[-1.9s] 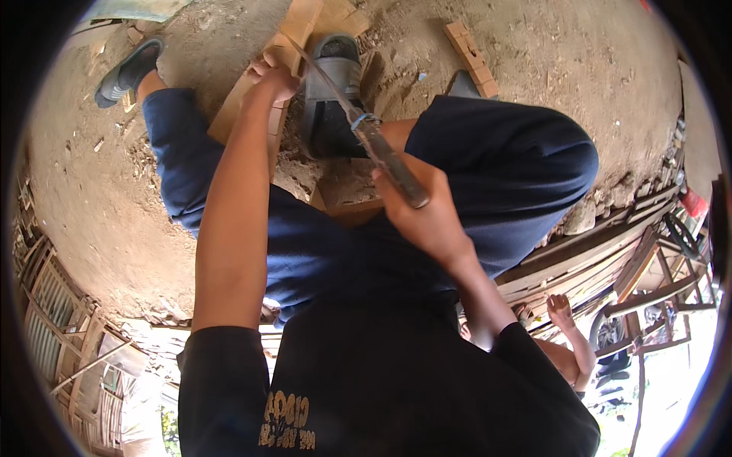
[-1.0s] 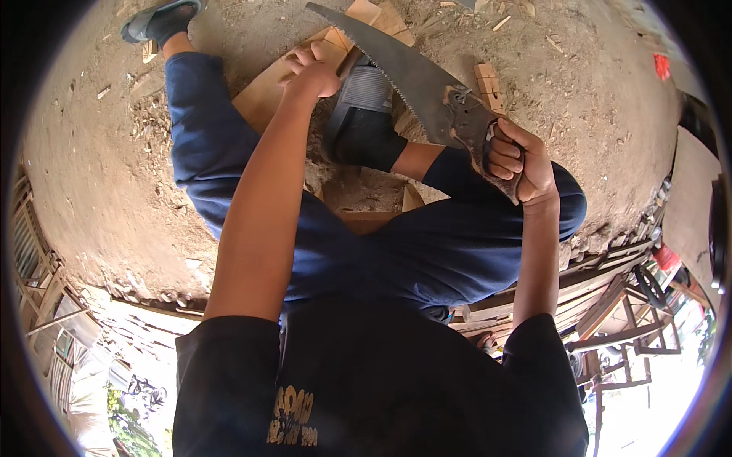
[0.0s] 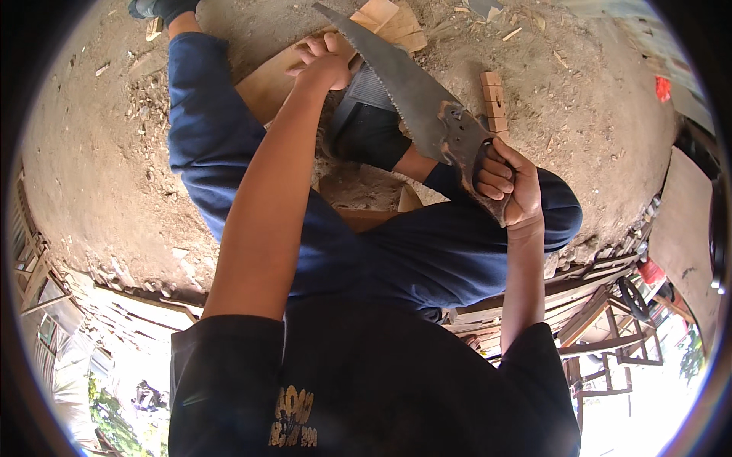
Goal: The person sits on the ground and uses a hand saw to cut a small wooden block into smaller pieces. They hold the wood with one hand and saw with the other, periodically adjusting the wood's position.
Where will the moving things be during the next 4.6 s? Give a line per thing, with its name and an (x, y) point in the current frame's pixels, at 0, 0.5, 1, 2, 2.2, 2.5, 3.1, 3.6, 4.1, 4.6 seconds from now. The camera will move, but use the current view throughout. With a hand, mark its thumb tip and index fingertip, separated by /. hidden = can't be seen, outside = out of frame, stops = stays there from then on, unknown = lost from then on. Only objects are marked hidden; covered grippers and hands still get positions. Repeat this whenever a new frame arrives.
hand saw with wooden handle: (429, 109) (427, 113) (426, 134) (415, 162) (399, 139) (395, 124) (411, 161) (400, 120) (402, 133) (410, 174)
left hand: (350, 66)/(323, 33) (333, 72)/(322, 33) (331, 74)/(323, 34) (330, 72)/(318, 33) (329, 75)/(320, 34) (325, 76)/(319, 38) (327, 73)/(319, 33) (337, 71)/(330, 32) unknown
right hand: (497, 139)/(509, 159) (464, 170)/(464, 184) (457, 212)/(457, 219) (424, 238)/(429, 252) (403, 216)/(407, 217) (398, 189)/(403, 195) (419, 241)/(420, 235) (406, 187)/(407, 187) (406, 195)/(410, 201) (413, 250)/(417, 246)

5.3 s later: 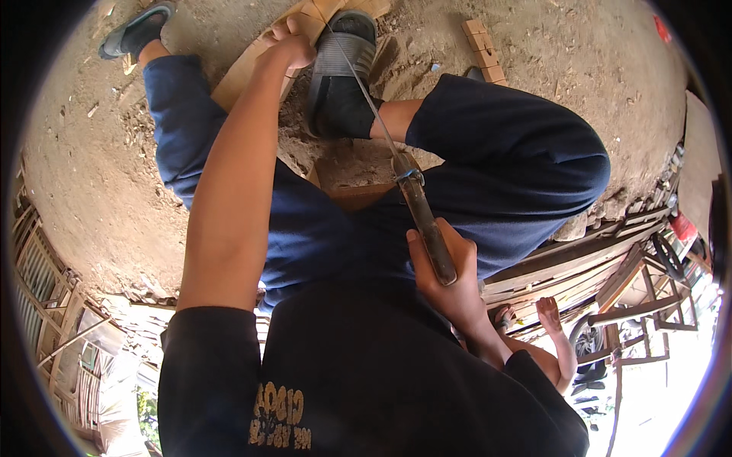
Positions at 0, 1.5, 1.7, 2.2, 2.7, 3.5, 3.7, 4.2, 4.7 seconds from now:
hand saw with wooden handle: (395, 151) (391, 143) (380, 128) (394, 128) (378, 108) (395, 102) (393, 132) (400, 142) (384, 124)
long wooden beam with saw cuts: (289, 50) (302, 47) (303, 55) (289, 58) (282, 59) (281, 43) (280, 50) (297, 67) (296, 69)
left hand: (309, 54)/(292, 33) (319, 50)/(299, 16) (332, 40)/(293, 14) (302, 77)/(268, 58) (286, 101)/(257, 80) (279, 74)/(253, 51) (282, 91)/(254, 69) (295, 104)/(272, 79) (305, 103)/(271, 78)
right hand: (411, 237)/(412, 225) (407, 225)/(413, 240) (391, 204)/(400, 218) (417, 202)/(427, 218) (412, 180)/(423, 193) (420, 178)/(428, 190) (418, 212)/(432, 226) (423, 235)/(434, 250) (410, 211)/(423, 224)

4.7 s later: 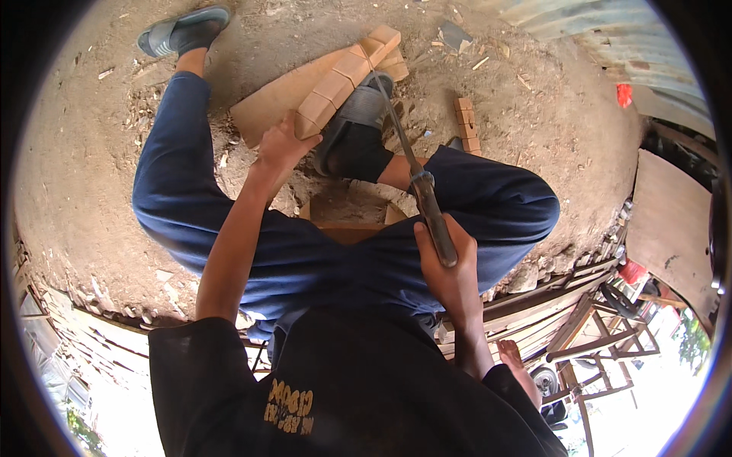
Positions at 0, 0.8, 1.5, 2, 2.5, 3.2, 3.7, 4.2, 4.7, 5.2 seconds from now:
hand saw with wooden handle: (414, 163) (410, 173) (406, 145) (420, 157) (422, 162) (419, 158) (417, 163) (404, 130) (417, 158) (418, 186)
left hand: (320, 140)/(293, 108) (323, 146)/(297, 128) stops
right hand: (424, 234)/(433, 245) (416, 233)/(420, 244) (415, 198)/(426, 213) (433, 213)/(439, 226) (443, 225)/(444, 229) (434, 214)/(439, 220) (435, 217)/(439, 225) (425, 194)/(428, 200) (430, 216)/(434, 222) (428, 242)/(432, 253)

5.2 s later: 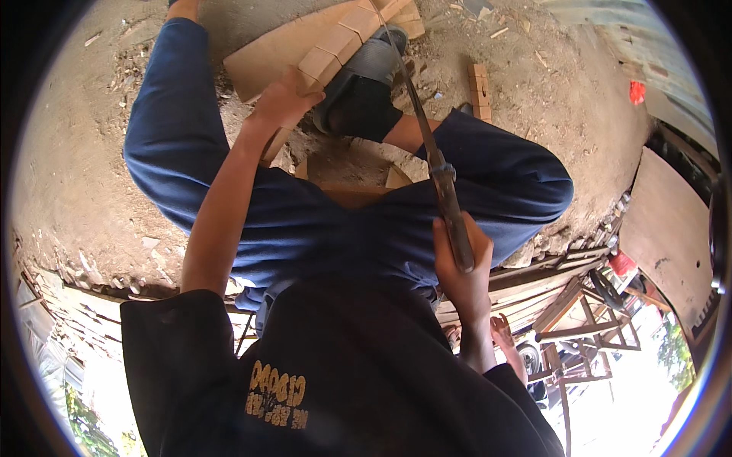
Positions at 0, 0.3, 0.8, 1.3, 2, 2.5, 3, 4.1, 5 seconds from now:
hand saw with wooden handle: (432, 149) (433, 140) (434, 130) (433, 135) (449, 136) (463, 126) (364, 121) (359, 121) (381, 126)
long wooden beam with saw cuts: (319, 66) (320, 67) (321, 66) (304, 57) (306, 31) stops
left hand: (323, 96)/(295, 78) (321, 97)/(291, 76) (319, 95)/(294, 76) (288, 91)/(274, 64) (266, 56)/(270, 30) (373, 99)/(375, 87) (378, 123)/(389, 118) (372, 144)/(390, 139) (342, 111)/(359, 110)
right hand: (439, 211)/(443, 223) (439, 207)/(442, 216) (439, 197)/(444, 208) (444, 205)/(448, 219) (460, 208)/(459, 219) (439, 208)/(456, 166) (320, 244)/(334, 204) (320, 242)/(330, 209) (339, 247)/(352, 204)

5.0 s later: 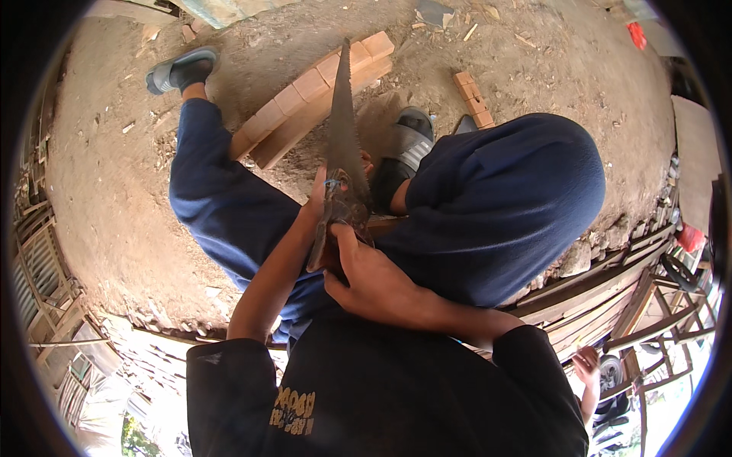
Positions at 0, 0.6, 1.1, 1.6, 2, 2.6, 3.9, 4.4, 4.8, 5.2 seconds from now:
hand saw with wooden handle: (344, 166) (430, 126) (427, 111) (339, 173) (406, 126) (331, 106) (330, 85) (349, 72) (595, 14) (508, 24)
long wooden beam with saw cuts: (304, 90) (304, 90) (304, 90) (304, 90) (304, 90) (304, 90) (304, 90) (304, 90) (304, 90) (290, 99)
left hand: (340, 158)/(356, 153) (315, 246)/(305, 260) (276, 353)/(256, 342) (277, 330)/(310, 319) (296, 321)/(317, 310) (289, 282)/(305, 277) (299, 243)/(304, 241) (261, 213)/(273, 223) (308, 173)/(286, 154) (328, 100)/(303, 77)
right hand: (329, 276)/(335, 238) (492, 164)/(472, 133) (485, 148)/(469, 116) (338, 345)/(382, 322) (323, 315)/(374, 288) (298, 279)/(336, 247) (288, 234)/(326, 209) (314, 224)/(354, 205) (592, 169)/(627, 161) (575, 69)/(569, 88)

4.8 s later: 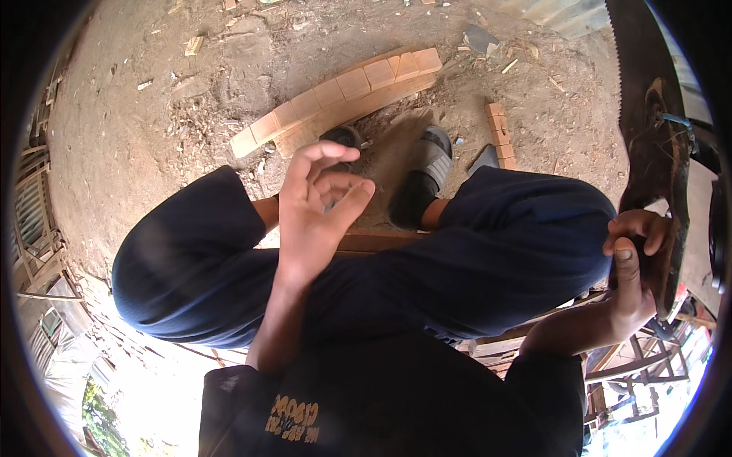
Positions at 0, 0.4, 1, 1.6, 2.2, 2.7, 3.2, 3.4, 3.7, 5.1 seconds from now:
hand saw with wooden handle: (652, 120) (571, 90) (447, 81) (429, 72) (459, 102) (466, 112) (464, 109) (456, 115) (459, 129) (452, 116)
long wooden beam with saw cuts: (333, 93) (332, 92) (344, 93) (347, 97) (349, 95) (346, 94) (348, 94) (336, 94) (338, 92) (346, 96)
left hand: (366, 178)/(348, 154) (371, 104)/(351, 75) (391, 65)/(376, 64) (376, 66)/(372, 72) (373, 65)/(368, 71) (372, 65)/(366, 71) (372, 64)/(366, 70) (367, 63)/(360, 69) (375, 61)/(368, 66) (377, 68)/(374, 73)
right hand: (617, 234)/(640, 231) (615, 144)/(604, 156) (475, 123)/(472, 129) (461, 98)/(468, 108) (489, 128)/(488, 135) (492, 139)/(498, 151) (488, 139)/(495, 151) (480, 152)/(484, 163) (481, 167)/(480, 174) (483, 156)/(485, 164)

